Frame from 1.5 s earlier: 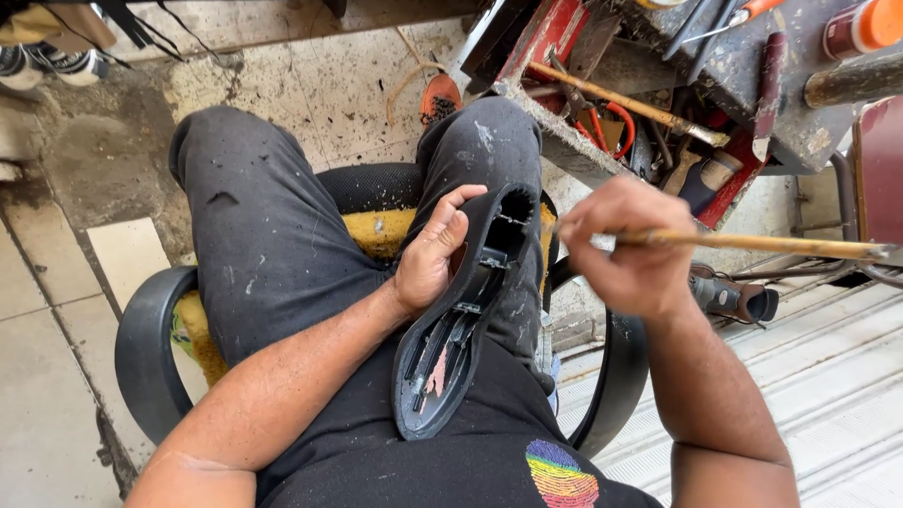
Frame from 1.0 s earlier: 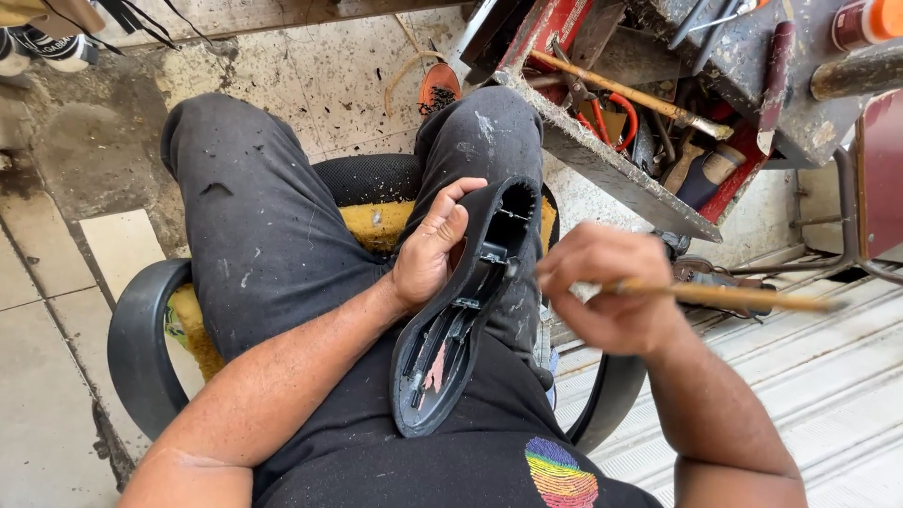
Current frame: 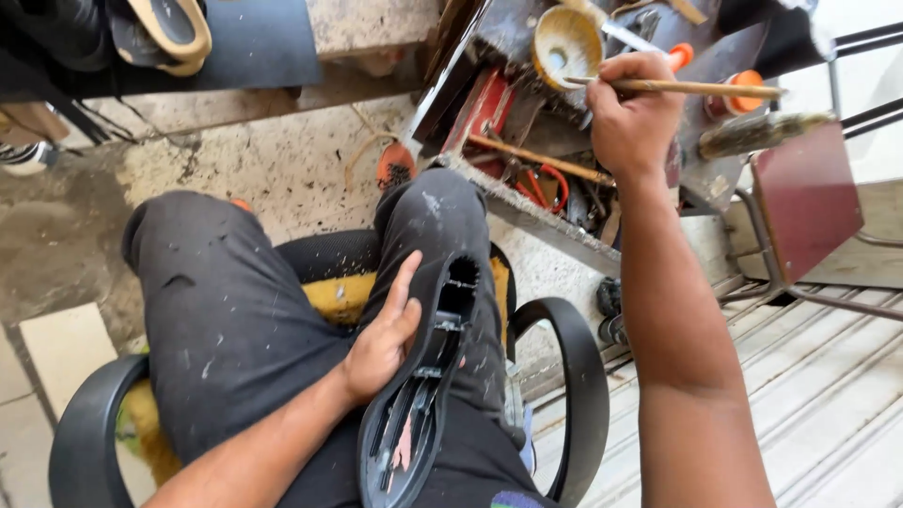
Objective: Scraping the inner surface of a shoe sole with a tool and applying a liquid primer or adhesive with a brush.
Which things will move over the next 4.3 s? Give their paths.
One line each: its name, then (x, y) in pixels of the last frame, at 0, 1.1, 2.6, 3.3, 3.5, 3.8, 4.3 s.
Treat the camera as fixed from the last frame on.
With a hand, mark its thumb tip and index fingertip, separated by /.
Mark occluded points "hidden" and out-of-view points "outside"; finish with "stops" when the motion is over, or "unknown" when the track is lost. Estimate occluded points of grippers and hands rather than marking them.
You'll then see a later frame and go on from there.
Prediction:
black rubber shoe sole: (427, 374) (440, 357) (442, 359) (439, 358) (437, 365) (426, 373) (425, 351)
long thin wooden-handled brush: (674, 87) (568, 434) (513, 464) (568, 343) (582, 263) (672, 66) (660, 11)
left hand: (413, 299)/(417, 256) (413, 289)/(419, 254) (421, 288)/(424, 254) (417, 287)/(423, 255) (414, 289)/(419, 255) (410, 322)/(424, 319) (410, 305)/(441, 309)
right hand: (595, 81)/(600, 80) (471, 407)/(485, 417) (416, 429)/(424, 441) (455, 314)/(472, 328) (492, 214)/(500, 234) (596, 72)/(597, 69) (587, 36)/(589, 39)

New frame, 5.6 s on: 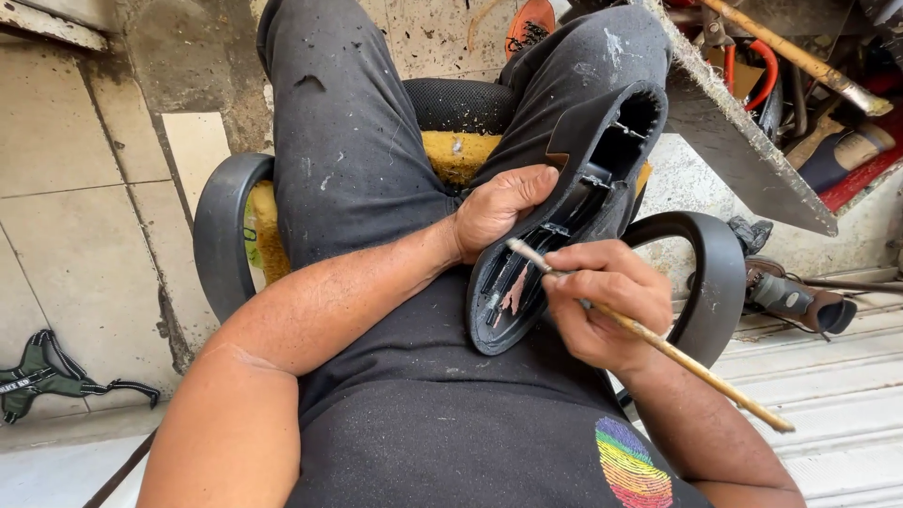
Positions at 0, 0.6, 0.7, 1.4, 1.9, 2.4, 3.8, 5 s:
black rubber shoe sole: (563, 223) (565, 219) (563, 220) (553, 210) (558, 190) (576, 202) (577, 209) (552, 225)
long thin wooden-handled brush: (648, 334) (691, 321) (729, 294) outside outside (719, 291) (653, 339) outside
left hand: (558, 170)/(555, 198) (558, 171)/(558, 196) (565, 169)/(562, 199) (537, 178)/(575, 181) (540, 167)/(584, 164) (555, 182)/(589, 195) (558, 178)/(577, 177) (546, 187)/(573, 208)
right hand: (540, 275)/(551, 289) (581, 245)/(591, 268) (608, 216)/(613, 239) outside outside (609, 276)/(626, 277) (557, 255)/(565, 279) outside

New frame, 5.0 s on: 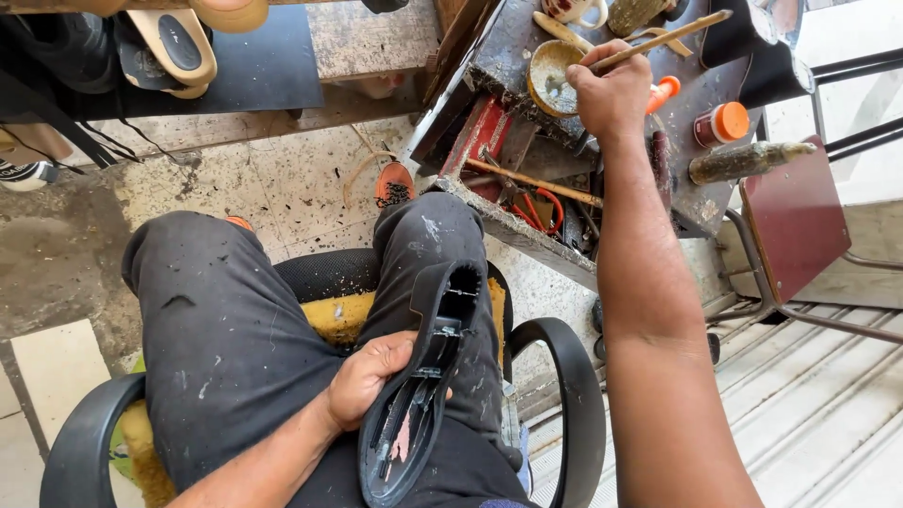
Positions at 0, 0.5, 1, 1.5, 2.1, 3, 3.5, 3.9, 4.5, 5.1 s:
black rubber shoe sole: (427, 374) (427, 373) (436, 353) (437, 352) (435, 356) (440, 355) (367, 267) (389, 296) (392, 356) (407, 383)
long thin wooden-handled brush: (643, 48) (671, 148) (496, 454) (494, 450) (491, 466) (487, 473) (721, 175) (636, 58) (687, 133) (586, 281)
left hand: (412, 344)/(442, 353) (431, 368)/(447, 374) (416, 335)/(435, 330) (417, 331)/(432, 328) (419, 336)/(437, 334) (417, 334)/(433, 329) (376, 302)/(349, 234) (352, 368)/(336, 283) (350, 407)/(363, 393) (376, 451)/(379, 422)
right hand: (573, 68)/(579, 72) (626, 142)/(649, 135) (402, 492)/(417, 494) (391, 442)/(402, 449) (384, 502)/outside (390, 456)/(403, 471) (613, 150)/(630, 155) (578, 84)/(576, 86) (601, 135)/(625, 132) (498, 277)/(502, 287)

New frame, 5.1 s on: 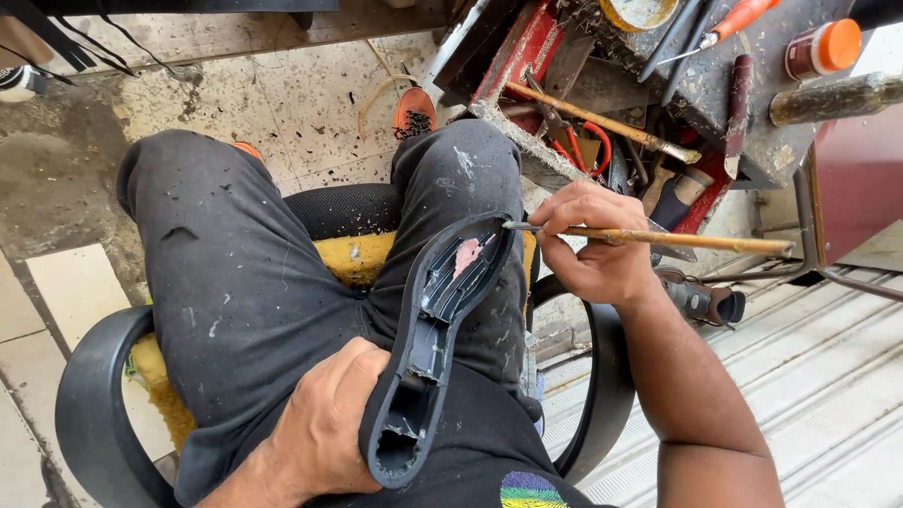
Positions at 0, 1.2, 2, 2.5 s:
long thin wooden-handled brush: (648, 237) (632, 264) (643, 251) (637, 254)
right hand: (539, 226)/(544, 239) (533, 259)/(536, 273) (546, 224)/(554, 237) (534, 226)/(540, 241)

